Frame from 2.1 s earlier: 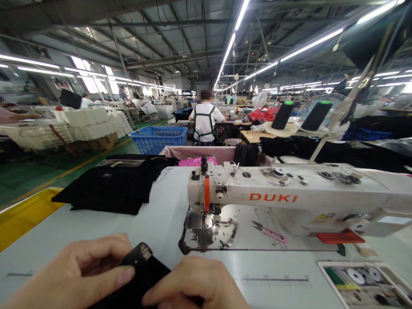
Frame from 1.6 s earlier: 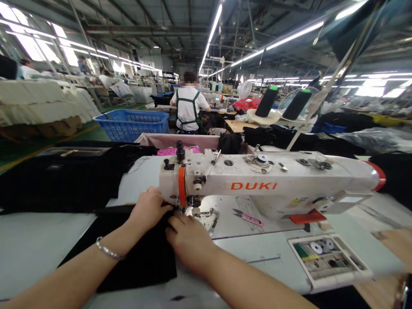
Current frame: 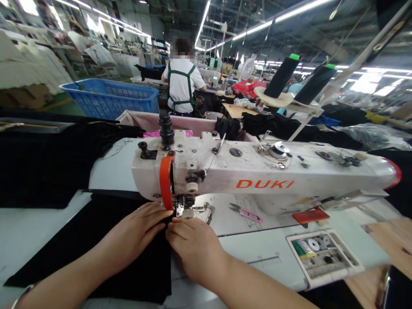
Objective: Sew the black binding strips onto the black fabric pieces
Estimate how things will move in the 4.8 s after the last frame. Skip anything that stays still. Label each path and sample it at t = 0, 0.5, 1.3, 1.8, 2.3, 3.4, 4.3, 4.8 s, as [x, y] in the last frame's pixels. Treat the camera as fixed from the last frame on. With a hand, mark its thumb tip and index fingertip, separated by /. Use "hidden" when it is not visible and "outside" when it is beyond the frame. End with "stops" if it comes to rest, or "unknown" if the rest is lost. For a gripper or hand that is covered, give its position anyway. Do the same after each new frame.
black fabric piece with binding strip: [111, 247] [109, 247] [111, 246] [110, 244] [117, 232] [116, 234] [117, 231] [116, 229]
left hand: [164, 233]/[173, 214] [138, 282]/[158, 253] [139, 288]/[167, 270] [146, 288]/[174, 271] [154, 262]/[165, 247] [152, 280]/[175, 281] [149, 279]/[172, 277] [143, 275]/[164, 277]
right hand: [171, 246]/[164, 238] [187, 216]/[189, 216] [171, 292]/[171, 300] [166, 293]/[167, 301] [167, 286]/[160, 271] [175, 294]/[169, 296] [178, 287]/[169, 298] [172, 288]/[168, 273]

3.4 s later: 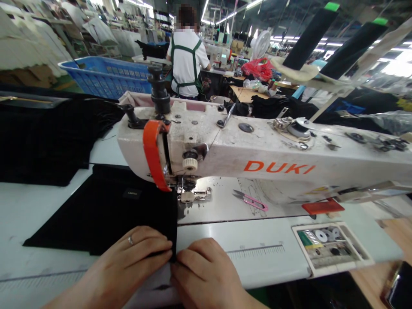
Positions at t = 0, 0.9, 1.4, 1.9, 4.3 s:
black fabric piece with binding strip: [116, 213] [116, 210] [116, 208] [119, 185] [138, 247]
left hand: [153, 256]/[174, 259] [150, 256]/[172, 256] [145, 251]/[165, 254] [161, 220]/[172, 222] [148, 235]/[165, 218]
right hand: [175, 270]/[169, 272] [178, 265]/[168, 274] [171, 266]/[168, 252] [176, 237]/[171, 227] [178, 220]/[170, 216]

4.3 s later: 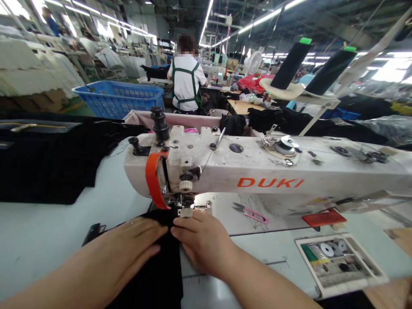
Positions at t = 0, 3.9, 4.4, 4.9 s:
black fabric piece with binding strip: [138, 266] hidden hidden [129, 230]

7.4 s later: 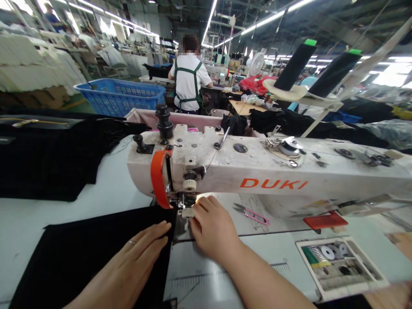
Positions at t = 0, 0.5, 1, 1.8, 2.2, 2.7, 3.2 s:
black fabric piece with binding strip: [100, 266] [105, 265] [103, 264] [109, 255] [110, 253] [115, 230] [117, 206]
left hand: [144, 253]/[171, 235] [146, 249]/[177, 240] [150, 249]/[177, 238] [160, 300]/[173, 258] [164, 294]/[175, 262] [166, 251]/[176, 231] [164, 221]/[176, 216]
right hand: [192, 216]/[189, 222] [188, 226]/[188, 233] [178, 247]/[177, 244] [191, 290]/[188, 296] [185, 271]/[174, 259] [183, 242]/[178, 233] [191, 228]/[182, 222]

